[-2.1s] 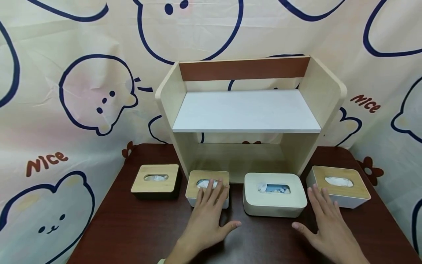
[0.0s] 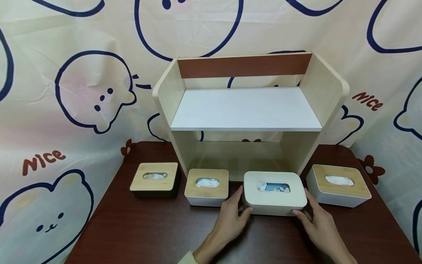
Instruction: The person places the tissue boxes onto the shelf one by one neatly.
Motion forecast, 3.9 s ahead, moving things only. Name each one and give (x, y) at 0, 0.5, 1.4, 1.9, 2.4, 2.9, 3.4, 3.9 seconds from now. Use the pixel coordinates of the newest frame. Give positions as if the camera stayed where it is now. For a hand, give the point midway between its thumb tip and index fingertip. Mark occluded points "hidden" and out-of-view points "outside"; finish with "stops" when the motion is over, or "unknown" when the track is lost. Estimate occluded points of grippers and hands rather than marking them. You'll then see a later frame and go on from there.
cream rounded tissue box: (274, 192) (274, 192) (273, 189) (269, 179) (267, 172) (266, 165) (266, 163) (264, 162)
left hand: (243, 196) (244, 196) (243, 193) (240, 184) (242, 179) (241, 170) (241, 166) (240, 165)
right hand: (295, 199) (296, 199) (296, 196) (292, 186) (288, 177) (286, 172) (285, 169) (284, 168)

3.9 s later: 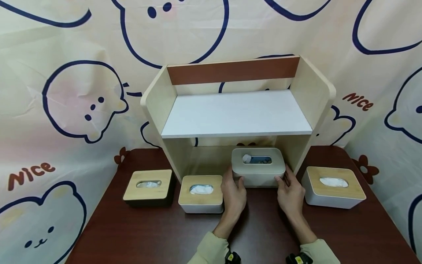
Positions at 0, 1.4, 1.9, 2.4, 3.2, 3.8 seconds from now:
left hand: (234, 170) (229, 171) (208, 177) (188, 182) (181, 194) (181, 197)
right hand: (278, 170) (263, 173) (243, 184) (223, 191) (213, 196) (215, 197)

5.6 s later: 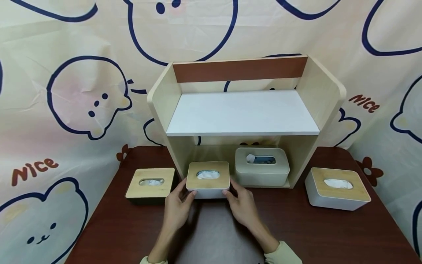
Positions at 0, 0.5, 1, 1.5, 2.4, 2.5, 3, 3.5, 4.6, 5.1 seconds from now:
small white tissue box with wooden lid: (208, 179) (210, 172) (209, 169) stops
left hand: (188, 184) (189, 176) (189, 172) (190, 169) (190, 169) (189, 169) (190, 168) (193, 169) (182, 175) (162, 181)
right hand: (223, 182) (222, 175) (222, 173) (222, 171) (221, 172) (221, 171) (219, 169) (218, 171) (204, 180) (188, 188)

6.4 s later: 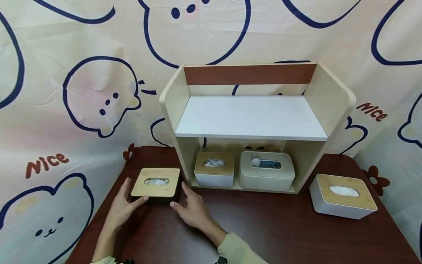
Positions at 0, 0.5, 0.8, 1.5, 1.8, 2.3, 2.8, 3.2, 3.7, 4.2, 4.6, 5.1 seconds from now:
dark green tissue box with wooden lid: (157, 186) (157, 186) (157, 191) (157, 198) (162, 199) (172, 199) (189, 196) (202, 192) (213, 185) (215, 176) (212, 168) (210, 152)
left hand: (134, 187) (136, 192) (134, 198) (131, 209) (134, 212) (144, 210) (161, 206) (174, 200) (184, 192) (183, 183) (179, 176) (172, 161)
right hand: (173, 191) (170, 193) (171, 194) (173, 196) (180, 198) (191, 199) (207, 198) (220, 195) (233, 190) (238, 182) (238, 175) (239, 161)

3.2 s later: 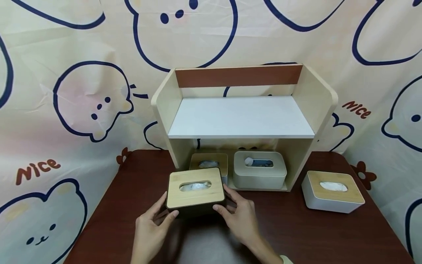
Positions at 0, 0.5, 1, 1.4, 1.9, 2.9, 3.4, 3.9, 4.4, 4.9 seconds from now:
dark green tissue box with wooden lid: (196, 192) (207, 184) (208, 175) (205, 167) (202, 152) (206, 114) (203, 114) stops
left hand: (168, 201) (178, 193) (177, 184) (172, 177) (165, 161) (171, 117) (170, 116) (169, 115) (169, 116) (171, 132)
right hand: (214, 194) (226, 189) (230, 181) (230, 174) (231, 159) (229, 115) (223, 114) (222, 112) (222, 112) (232, 125)

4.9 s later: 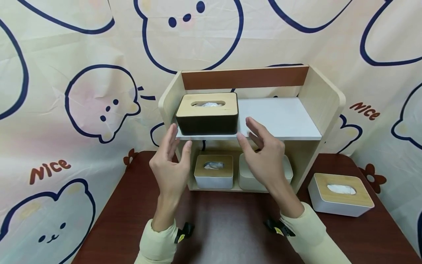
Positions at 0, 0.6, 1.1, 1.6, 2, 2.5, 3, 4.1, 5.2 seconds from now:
left hand: (178, 133) (204, 158) (229, 174) (240, 180) (245, 182) (263, 184) (283, 193) (314, 204) (319, 196)
right hand: (238, 126) (241, 161) (256, 175) (260, 179) (265, 180) (282, 182) (312, 194) (370, 215) (359, 205)

